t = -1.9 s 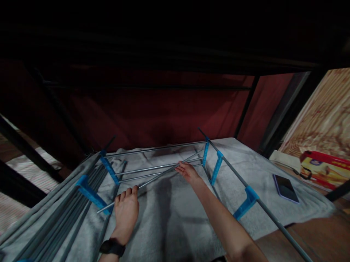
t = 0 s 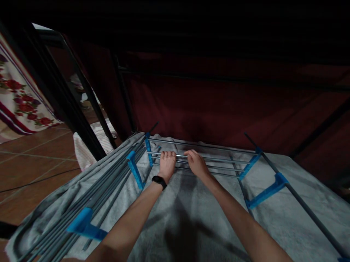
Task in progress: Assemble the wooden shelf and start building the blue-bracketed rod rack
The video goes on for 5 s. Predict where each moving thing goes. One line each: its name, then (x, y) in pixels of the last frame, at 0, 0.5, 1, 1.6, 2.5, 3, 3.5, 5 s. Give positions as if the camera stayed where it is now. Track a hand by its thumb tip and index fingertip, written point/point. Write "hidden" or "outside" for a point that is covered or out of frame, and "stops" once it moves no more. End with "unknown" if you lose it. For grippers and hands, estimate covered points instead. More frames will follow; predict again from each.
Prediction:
rack side frame with blue brackets: (273, 196) (273, 196) (273, 196) (281, 199) (283, 198) (279, 196) (275, 203) (275, 203)
left hand: (172, 157)/(174, 156) (173, 158)/(175, 154) (190, 159)/(196, 155) (205, 160)/(208, 159) (209, 159)/(207, 161) (203, 160)/(207, 160) (195, 161)/(201, 157) (151, 152)/(150, 147)
right hand: (188, 157)/(182, 156) (175, 156)/(169, 153) (265, 165)/(261, 163) (259, 155)/(249, 157) (258, 155)/(250, 157) (244, 163)/(248, 160) (174, 155)/(169, 154) (154, 152)/(150, 148)

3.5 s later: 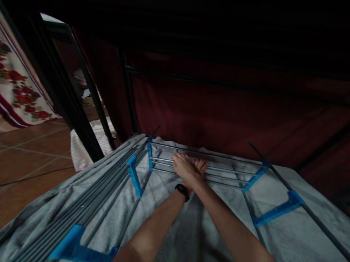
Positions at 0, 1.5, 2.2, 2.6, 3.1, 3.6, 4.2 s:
gray metal rod: (197, 166) (194, 164) (201, 164) (202, 165) (203, 165) stops
rack side frame with blue brackets: (129, 186) (130, 185) (135, 184) (135, 185) (136, 184) (132, 185) (132, 185)
left hand: (199, 170)/(207, 166) (153, 156)/(152, 151) (155, 157)/(154, 151) (156, 158)/(154, 153) (159, 160)/(155, 153) (165, 178)/(159, 168) (184, 231)/(185, 219)
right hand: (178, 162)/(173, 160) (156, 157)/(152, 152) (157, 156)/(155, 153) (157, 156)/(159, 157) (159, 161)/(159, 155) (187, 192)/(181, 182) (219, 255)/(217, 235)

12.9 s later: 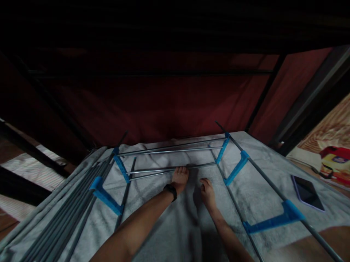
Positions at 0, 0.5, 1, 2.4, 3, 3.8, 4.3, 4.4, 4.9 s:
gray metal rod: (174, 170) (178, 170) (177, 169) (170, 172) (168, 173) (165, 173) (162, 175) stops
rack side frame with blue brackets: (246, 180) (244, 178) (242, 177) (240, 176) (242, 175) (245, 173) (244, 173) stops
left hand: (185, 175)/(188, 173) (186, 170)/(190, 168) (189, 164)/(193, 161) (185, 165)/(191, 162) (184, 167)/(191, 161) (187, 172)/(192, 169) (185, 173)/(191, 170) stops
right hand: (204, 189)/(198, 182) (215, 172)/(218, 164) (218, 161)/(219, 155) (214, 161)/(215, 153) (214, 160)/(213, 154) (214, 160)/(212, 159) stops

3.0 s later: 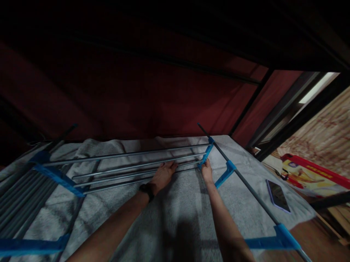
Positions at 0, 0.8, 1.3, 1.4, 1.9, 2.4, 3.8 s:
gray metal rod: (150, 180) (147, 179) (142, 181) (142, 181) (141, 181) (140, 181) (138, 182)
rack side frame with blue brackets: (231, 182) (234, 180) (232, 180) (231, 180) (231, 180) (229, 178) (223, 183)
left hand: (170, 173)/(179, 166) (173, 177)/(179, 173) (170, 179)/(177, 174) (170, 179)/(177, 174) (168, 179)/(176, 173) (168, 178)/(176, 175) (168, 171)/(170, 167)
right hand: (203, 165)/(202, 158) (202, 164)/(200, 163) (201, 166)/(200, 165) (201, 166)/(199, 165) (200, 165)/(198, 165) (198, 165)/(198, 164) (196, 167)/(195, 166)

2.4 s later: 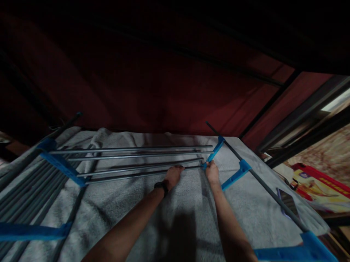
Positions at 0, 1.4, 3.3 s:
rack side frame with blue brackets: (241, 182) (233, 186) hidden
left hand: (177, 175)/(184, 172) (178, 167)/(179, 164) (184, 167)/(187, 165)

